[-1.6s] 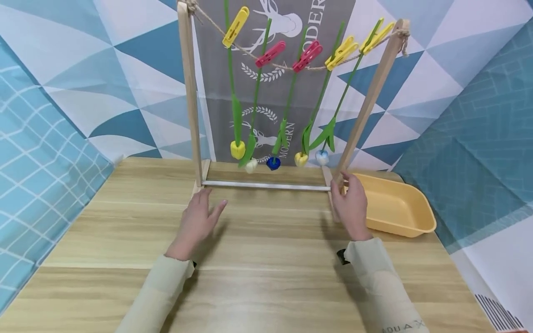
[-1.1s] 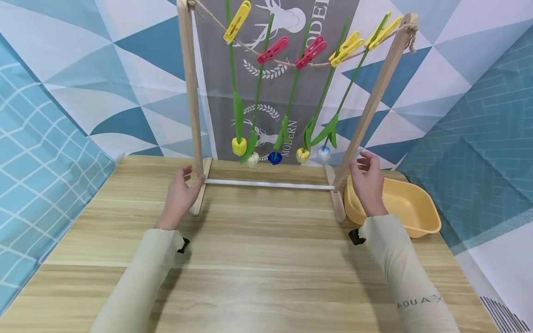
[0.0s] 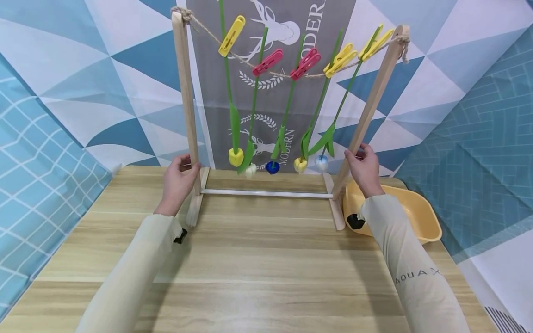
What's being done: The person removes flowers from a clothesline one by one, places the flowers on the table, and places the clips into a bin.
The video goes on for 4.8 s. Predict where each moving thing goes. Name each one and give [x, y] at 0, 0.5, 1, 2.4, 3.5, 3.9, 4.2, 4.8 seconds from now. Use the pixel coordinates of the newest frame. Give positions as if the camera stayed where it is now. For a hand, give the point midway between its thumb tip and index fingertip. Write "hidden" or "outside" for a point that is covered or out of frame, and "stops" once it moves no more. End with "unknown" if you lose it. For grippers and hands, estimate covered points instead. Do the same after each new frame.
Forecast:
left hand: [189, 159] [190, 158] [190, 159] [189, 165] [187, 178] [191, 178] [194, 174] [203, 164]
right hand: [350, 146] [347, 148] [348, 149] [351, 158] [352, 173] [338, 174] [325, 176] [303, 169]

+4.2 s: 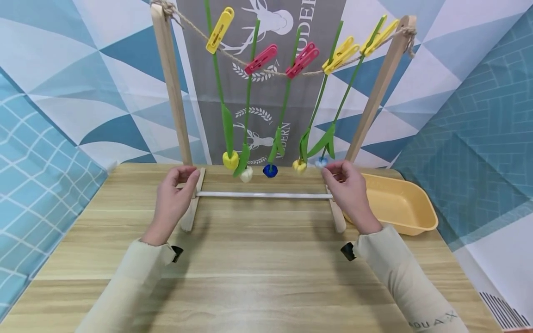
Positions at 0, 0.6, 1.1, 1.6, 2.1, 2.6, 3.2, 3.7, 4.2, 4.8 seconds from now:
left hand: [189, 170] [197, 159] [201, 156] [202, 153] [202, 146] [198, 131] [204, 103] [205, 92] [207, 83] [205, 72]
right hand: [321, 169] [298, 163] [288, 160] [279, 152] [276, 143] [264, 135] [250, 103] [238, 71] [229, 40] [222, 13]

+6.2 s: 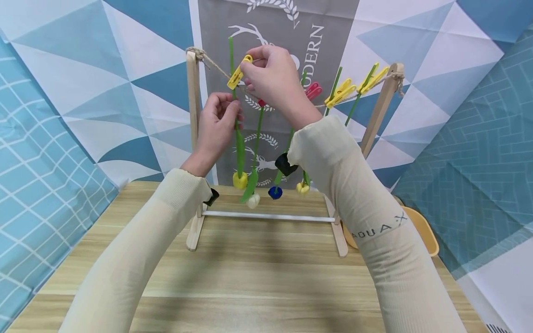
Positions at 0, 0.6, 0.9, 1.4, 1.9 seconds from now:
yellow tulip: [238, 133] [235, 136] [234, 138] [231, 141] [226, 147]

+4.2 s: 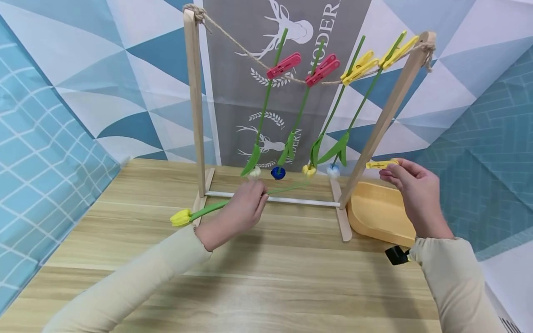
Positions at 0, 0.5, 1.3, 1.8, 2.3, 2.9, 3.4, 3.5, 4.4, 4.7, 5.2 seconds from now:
yellow tulip: [227, 203] [231, 211] [246, 214] [250, 213] [251, 213] [248, 216] [247, 216] [247, 216] [247, 213] [252, 220] [252, 220]
yellow clothespin: [381, 165] [378, 186] [374, 200] [370, 207] [366, 209] [363, 210] [363, 212] [364, 212] [365, 220] stops
left hand: [262, 197] [265, 214] [271, 226] [272, 227] [271, 229] [270, 230] [271, 229] [270, 228] [270, 226] stops
right hand: [386, 162] [383, 182] [380, 196] [376, 203] [368, 206] [364, 208] [361, 212] [360, 213] [366, 224] [361, 219] [358, 203]

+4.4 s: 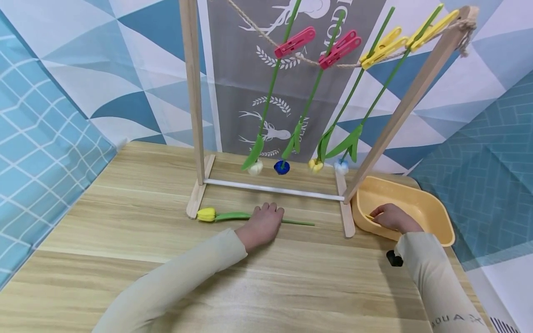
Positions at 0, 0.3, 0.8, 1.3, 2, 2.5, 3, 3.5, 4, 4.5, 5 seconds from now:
yellow tulip: [248, 216] [253, 226] stops
left hand: [272, 220] [273, 220] [270, 217] [262, 204] [240, 191] [231, 182] [227, 172] [228, 157] [230, 145] [234, 133] [241, 121]
right hand: [372, 222] [368, 216] [366, 199] [357, 191] [343, 188] [331, 184] [320, 178] [314, 167] [308, 151] [309, 135] [307, 120]

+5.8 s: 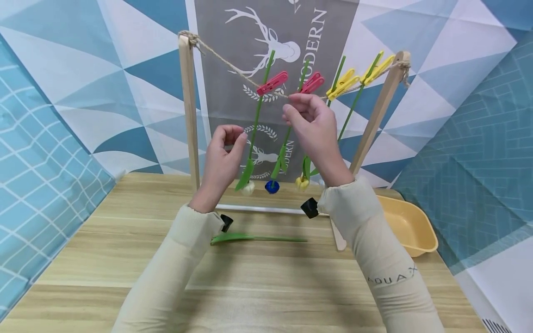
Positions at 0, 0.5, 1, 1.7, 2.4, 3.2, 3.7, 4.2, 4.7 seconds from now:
left hand: [239, 132] [238, 121] [245, 113] [252, 111] [257, 110] [258, 112] [256, 112] [254, 114] [252, 117]
right hand: [283, 101] [280, 84] [279, 76] [277, 67] [275, 71] [275, 74] [275, 74] [280, 72] [282, 66]

